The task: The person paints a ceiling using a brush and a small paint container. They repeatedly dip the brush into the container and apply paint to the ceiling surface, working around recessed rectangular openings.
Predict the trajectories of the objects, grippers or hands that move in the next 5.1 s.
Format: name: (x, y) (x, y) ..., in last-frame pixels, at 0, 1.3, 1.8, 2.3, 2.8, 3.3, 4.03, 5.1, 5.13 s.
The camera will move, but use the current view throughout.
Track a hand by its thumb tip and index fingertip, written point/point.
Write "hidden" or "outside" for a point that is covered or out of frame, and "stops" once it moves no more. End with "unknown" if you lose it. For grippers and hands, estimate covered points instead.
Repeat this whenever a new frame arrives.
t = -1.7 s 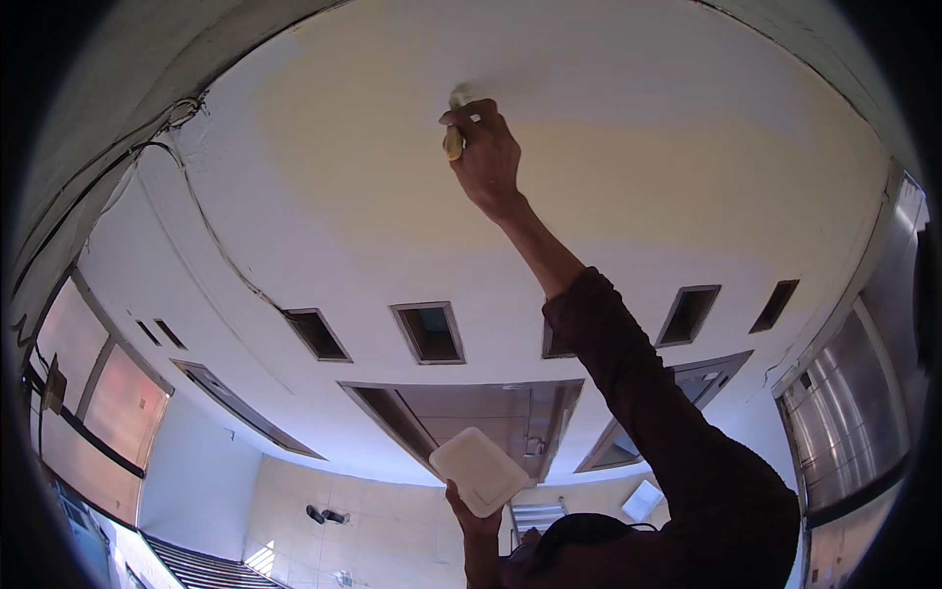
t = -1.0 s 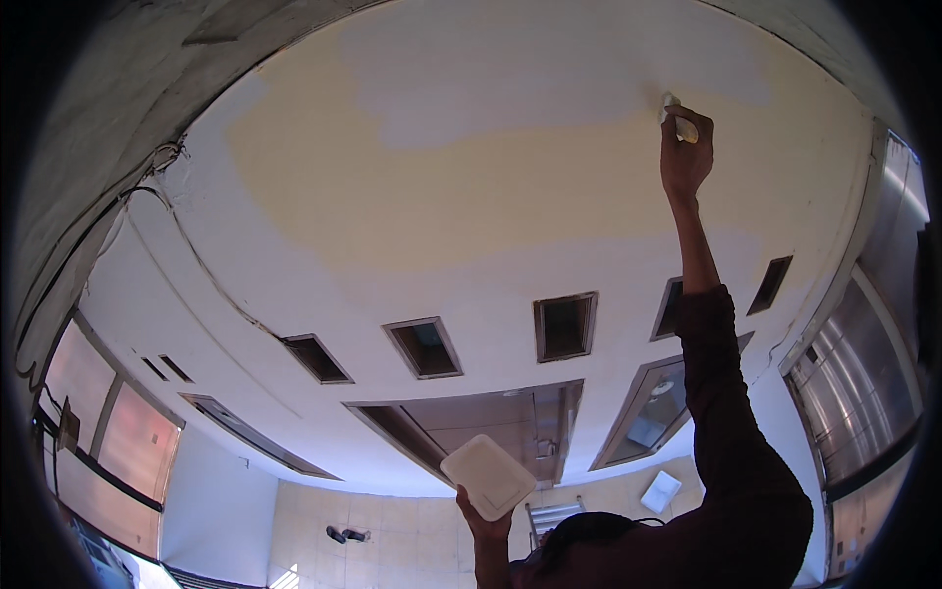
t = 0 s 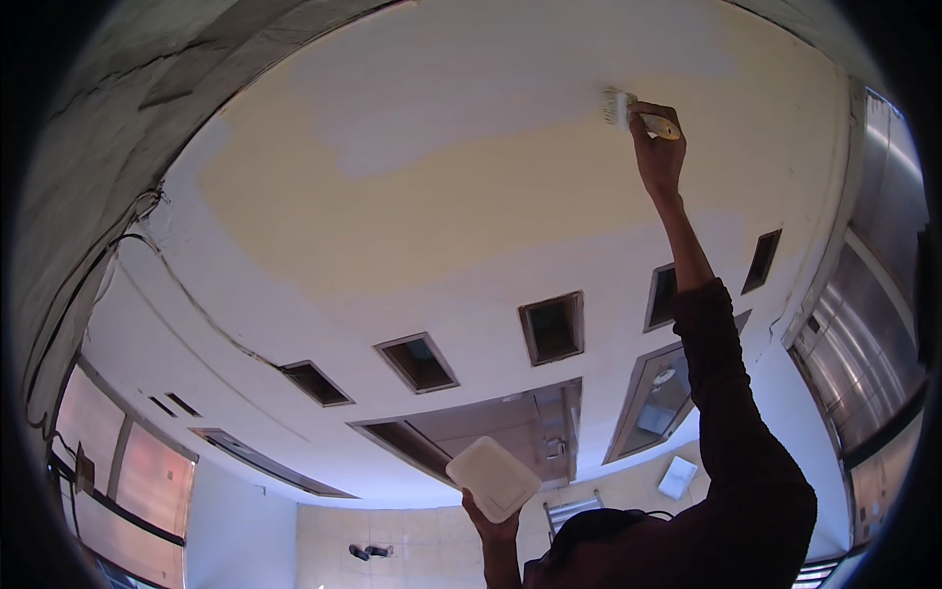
paint brush with yellow handle: (639, 116) (705, 211) (582, 425) (598, 419) (623, 399) (627, 339) (714, 131) (630, 134) (640, 132)
small white paint container: (493, 479) (519, 462) (577, 445) (573, 442) (567, 423) (560, 397) (518, 451) (511, 462) (510, 464)
left hand: (460, 491)/(482, 466) (485, 473)/(510, 451) (543, 448)/(571, 428) (539, 447)/(568, 428) (529, 427)/(560, 408) (517, 400)/(549, 380) (481, 460)/(509, 432) (477, 471)/(502, 442) (476, 471)/(501, 442)
right hand: (631, 115)/(629, 108) (709, 213)/(703, 200) (579, 438)/(582, 424) (590, 427)/(591, 420) (629, 394)/(623, 394) (643, 331)/(632, 329) (716, 132)/(718, 127) (626, 135)/(628, 125) (637, 132)/(639, 122)

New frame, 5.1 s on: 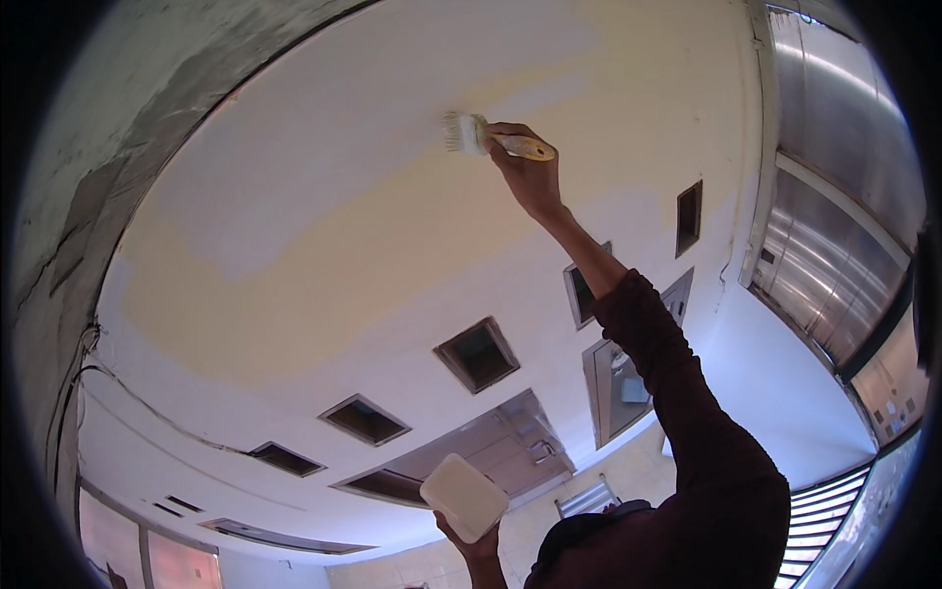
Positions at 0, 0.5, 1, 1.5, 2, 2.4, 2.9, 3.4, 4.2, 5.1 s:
paint brush with yellow handle: (495, 140) (530, 101) (495, 102) (514, 92) (450, 137) (560, 87) (373, 141) (627, 61) (617, 68) (589, 53)
right hand: (490, 142)/(491, 130) (526, 104)/(521, 92) (491, 104)/(491, 92) (510, 100)/(506, 90) (446, 139)/(445, 131) (552, 92)/(551, 80) (367, 149)/(361, 139) (619, 61)/(620, 54) (614, 68)/(613, 60) (587, 55)/(583, 48)

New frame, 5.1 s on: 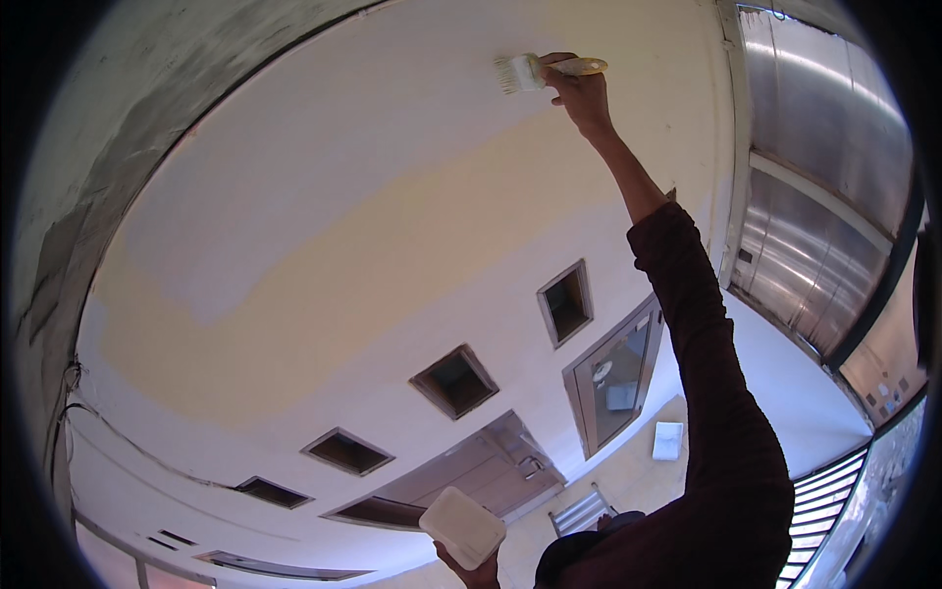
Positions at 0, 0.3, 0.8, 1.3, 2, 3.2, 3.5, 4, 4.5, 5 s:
paint brush with yellow handle: (548, 69) (568, 51) (450, 92) (579, 75) (369, 179) (484, 475) (482, 472) (483, 472) (470, 487) (479, 482)
small white paint container: (462, 527) (463, 534) (463, 533) (468, 533) (469, 528) (490, 488) (490, 488) (490, 488) (485, 489) (477, 494)
left hand: (435, 545)/(454, 511) (435, 552)/(457, 516) (432, 549)/(451, 516) (440, 553)/(455, 522) (437, 547)/(455, 518) (458, 501)/(482, 472) unknown
right hand: (545, 71)/(541, 64) (561, 49)/(561, 43) (440, 98)/(439, 88) (571, 75)/(572, 66) (362, 180)/(361, 174) (484, 482)/(483, 471) (483, 480)/(482, 470) (481, 487)/(483, 473) (476, 493)/(468, 487) (478, 490)/(474, 480)

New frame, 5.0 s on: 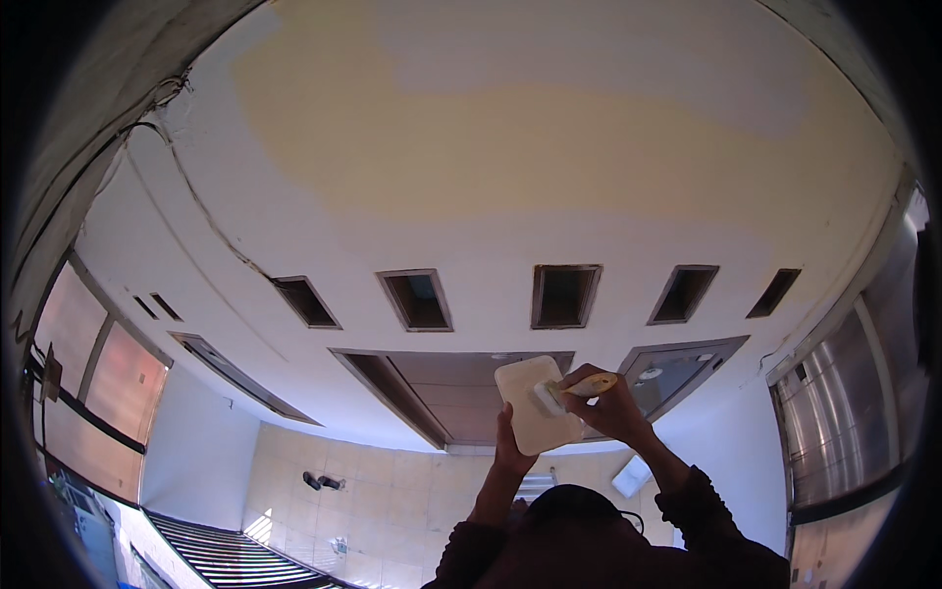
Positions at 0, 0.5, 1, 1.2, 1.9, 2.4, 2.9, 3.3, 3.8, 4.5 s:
paint brush with yellow handle: (571, 390) (575, 384) (577, 382) (573, 383) (478, 148) (506, 128) (670, 135) (749, 162) (461, 151) (487, 136)
small white paint container: (537, 405) (532, 404) (527, 400) (521, 396) (489, 418) (492, 419) (497, 417) (492, 421) stops
left hand: (503, 403)/(535, 386) (497, 404)/(529, 388) (492, 397)/(524, 382) (485, 394)/(517, 378) (452, 423)/(480, 403) (454, 424)/(482, 406) (458, 423)/(486, 405) (454, 425)/(481, 407) stops
right hand: (565, 398)/(567, 386) (570, 390)/(571, 380) (579, 382)/(577, 375) (582, 381)/(576, 376) (468, 155)/(469, 140) (500, 132)/(499, 117) (666, 136)/(669, 126) (750, 160)/(756, 153) (456, 157)/(453, 142) (482, 142)/(483, 128)

